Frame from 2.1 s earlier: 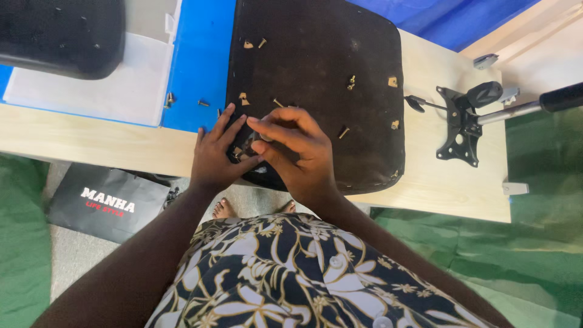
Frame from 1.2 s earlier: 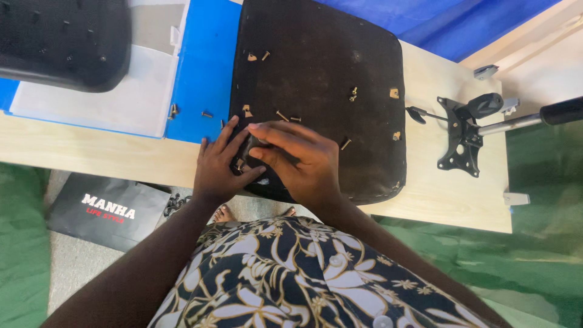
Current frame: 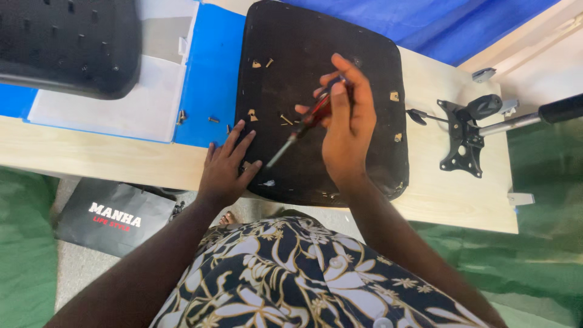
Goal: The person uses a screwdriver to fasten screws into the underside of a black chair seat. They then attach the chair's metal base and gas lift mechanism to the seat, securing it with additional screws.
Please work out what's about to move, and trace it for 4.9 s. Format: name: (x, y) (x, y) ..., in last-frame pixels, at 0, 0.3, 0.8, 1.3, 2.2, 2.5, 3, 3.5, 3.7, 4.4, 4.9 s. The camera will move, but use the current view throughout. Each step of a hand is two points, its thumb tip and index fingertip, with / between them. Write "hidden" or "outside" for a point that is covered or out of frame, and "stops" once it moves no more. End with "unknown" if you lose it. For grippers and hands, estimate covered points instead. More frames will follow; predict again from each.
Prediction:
screwdriver with dark red handle: (305, 124) (311, 108) (286, 118) (277, 117) (285, 136) (264, 120) (300, 83) (280, 92) (277, 91) (269, 93) (263, 94)
small metal screw: (286, 119) (286, 119) hidden hidden (249, 124) stops
left hand: (258, 166)/(252, 133) (253, 168)/(251, 136) (245, 181)/(242, 139) (230, 150)/(219, 123) (249, 133)/(243, 126) stops
right hand: (337, 89)/(336, 65) (294, 105)/(301, 104) (279, 125)/(285, 123) (269, 123)/(270, 114) (251, 129)/(253, 124) (252, 132)/(255, 121) (311, 51)/(311, 45) (292, 65)/(294, 55) (286, 68)/(289, 51) (279, 69)/(277, 32) (281, 78)/(270, 52)

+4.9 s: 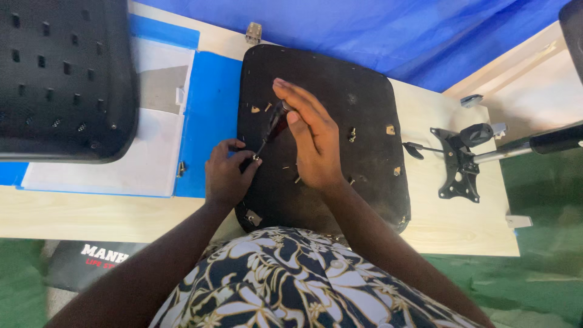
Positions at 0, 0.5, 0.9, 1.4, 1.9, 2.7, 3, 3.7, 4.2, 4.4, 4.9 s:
right hand: (288, 116)/(279, 94) (286, 120)/(281, 96) (283, 129)/(276, 105) (283, 121)/(275, 98) (267, 125)/(262, 103) (268, 123)/(264, 98) (282, 119)/(274, 94) (282, 110)/(272, 90) (274, 114)/(269, 95) (275, 115)/(268, 97) (283, 112)/(272, 94)

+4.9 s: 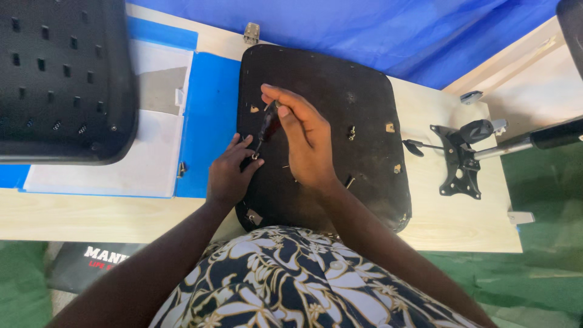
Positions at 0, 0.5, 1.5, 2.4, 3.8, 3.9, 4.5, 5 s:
screwdriver with dark red handle: (267, 128) (266, 131) (268, 131) (267, 130) (271, 138) (270, 137) (269, 134) (270, 139)
right hand: (281, 112)/(269, 94) (271, 119)/(265, 99) (282, 123)/(272, 102) (280, 119)/(269, 102) (278, 127)/(276, 106) (282, 127)/(278, 105) (284, 126)/(277, 105) (276, 129)/(274, 104)

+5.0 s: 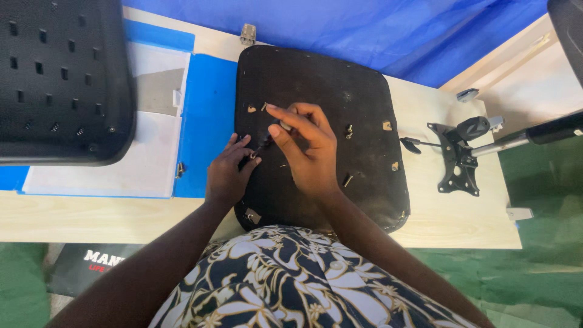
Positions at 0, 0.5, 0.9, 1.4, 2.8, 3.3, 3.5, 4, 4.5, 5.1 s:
right hand: (275, 129)/(272, 105) (288, 124)/(279, 105) (280, 129)/(274, 108) (282, 132)/(275, 113) (273, 130)/(269, 108) (277, 128)/(272, 106) (291, 127)/(279, 103) (280, 129)/(276, 104) stops

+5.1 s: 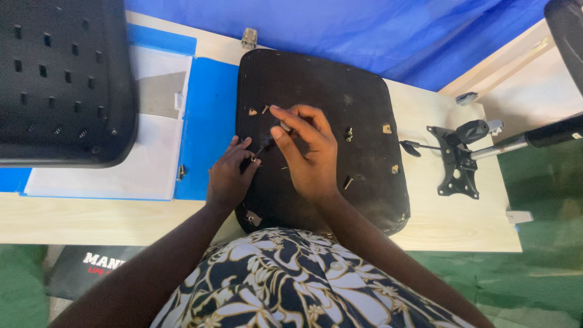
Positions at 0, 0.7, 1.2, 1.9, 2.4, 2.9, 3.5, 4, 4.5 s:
right hand: (276, 132)/(274, 109) (282, 131)/(277, 106) (276, 133)/(271, 112) (277, 133)/(273, 112) (276, 131)/(273, 106) (280, 132)/(274, 109) (278, 131)/(273, 111) (261, 135)/(260, 111) (259, 129)/(259, 107)

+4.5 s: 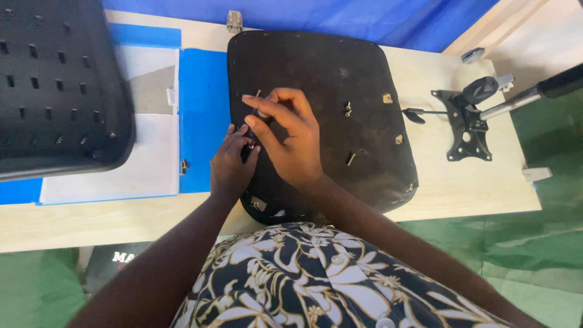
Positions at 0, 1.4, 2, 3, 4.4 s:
screwdriver with dark red handle: (258, 124) (242, 127) (249, 128) stops
left hand: (256, 149)/(248, 145) (257, 155)/(243, 133) (260, 155)/(247, 136) (261, 155)/(246, 139) (259, 156)/(232, 135)
right hand: (252, 118)/(249, 94) (246, 130)/(233, 110) (245, 123)/(233, 104) (243, 124)/(235, 103) (258, 115)/(248, 94)

